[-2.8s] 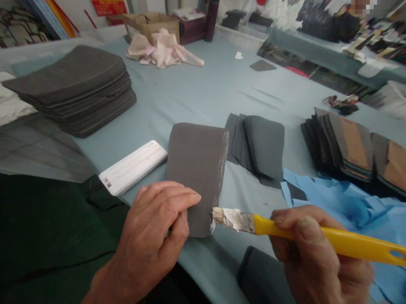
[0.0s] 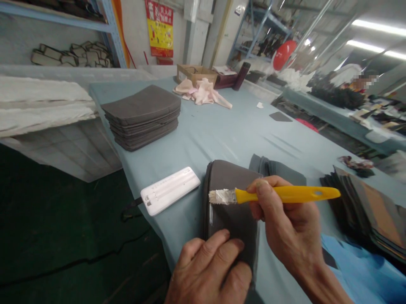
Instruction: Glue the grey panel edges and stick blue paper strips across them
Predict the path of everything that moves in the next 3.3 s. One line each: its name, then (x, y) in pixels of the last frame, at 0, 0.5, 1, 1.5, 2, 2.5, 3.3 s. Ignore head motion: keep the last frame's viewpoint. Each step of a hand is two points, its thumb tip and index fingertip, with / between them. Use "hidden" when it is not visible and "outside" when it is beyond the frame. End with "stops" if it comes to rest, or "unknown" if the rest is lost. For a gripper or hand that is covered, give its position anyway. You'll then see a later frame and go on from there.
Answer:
yellow-handled glue brush: (274, 195) (254, 151) (256, 171) (324, 210) (348, 266) (295, 245) outside
left hand: (238, 265)/(244, 271) (234, 262)/(243, 273) (238, 267)/(246, 273) (245, 289)/(259, 281) (225, 189)/(240, 193) (219, 193)/(237, 198) (244, 231)/(241, 222)
right hand: (256, 177)/(248, 197) (245, 140)/(238, 154) (248, 157)/(241, 175) (305, 188)/(293, 207) (320, 231)/(299, 249) (270, 219)/(260, 242) outside

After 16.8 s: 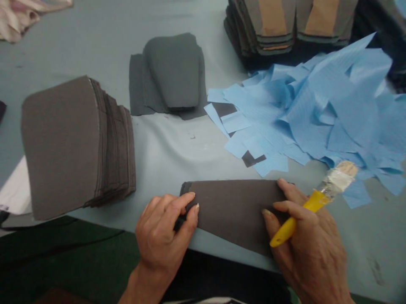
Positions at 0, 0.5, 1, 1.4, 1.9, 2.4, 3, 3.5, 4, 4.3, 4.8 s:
yellow-handled glue brush: (312, 205) (307, 203) (306, 202) (308, 205) (262, 201) (306, 204) (323, 208) (305, 222) (279, 240) (254, 238) (253, 220)
left hand: (191, 204)/(194, 196) (220, 214)/(225, 196) (234, 213)/(227, 179) (227, 213)/(219, 178) (227, 211)/(219, 178) (224, 212)/(219, 178) (180, 230)/(158, 191) (255, 263)/(252, 227) (260, 257)/(262, 224) (260, 256)/(253, 228) (263, 256)/(258, 216)
right hand: (263, 212)/(270, 207) (270, 207)/(271, 205) (273, 206)/(271, 205) (270, 208)/(271, 204) (248, 210)/(235, 201) (275, 210)/(272, 201) (280, 218)/(282, 207) unknown

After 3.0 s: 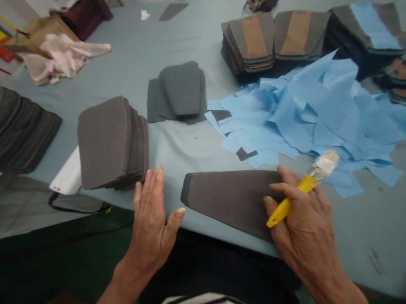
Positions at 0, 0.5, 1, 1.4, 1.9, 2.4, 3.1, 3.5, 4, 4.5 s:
yellow-handled glue brush: (302, 189) (280, 195) (252, 201) (231, 197) (234, 190) (233, 191) (232, 188) (287, 184) outside (385, 216)
left hand: (182, 207)/(166, 174) (244, 237)/(242, 207) (249, 234)/(252, 206) (250, 235)/(246, 211) (253, 233)/(248, 199) (250, 230)/(250, 197) (250, 230)/(248, 202) (257, 238)/(248, 201) (244, 228)/(248, 197) (237, 221)/(251, 195)

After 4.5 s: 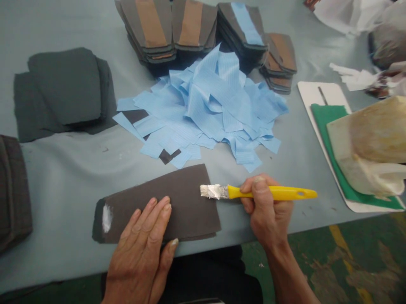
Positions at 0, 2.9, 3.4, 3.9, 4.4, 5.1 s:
yellow-handled glue brush: (259, 193) (234, 70) (270, 2) (92, 198) (93, 243) (125, 203)
blue paper strip: hidden (213, 89) (211, 85) (84, 244) (78, 265) (113, 229)
right hand: (257, 175)/(244, 194) (218, 86)/(218, 84) (227, 54)/(236, 54) (90, 208)/(91, 226) (80, 256)/(83, 257) (114, 219)/(117, 220)

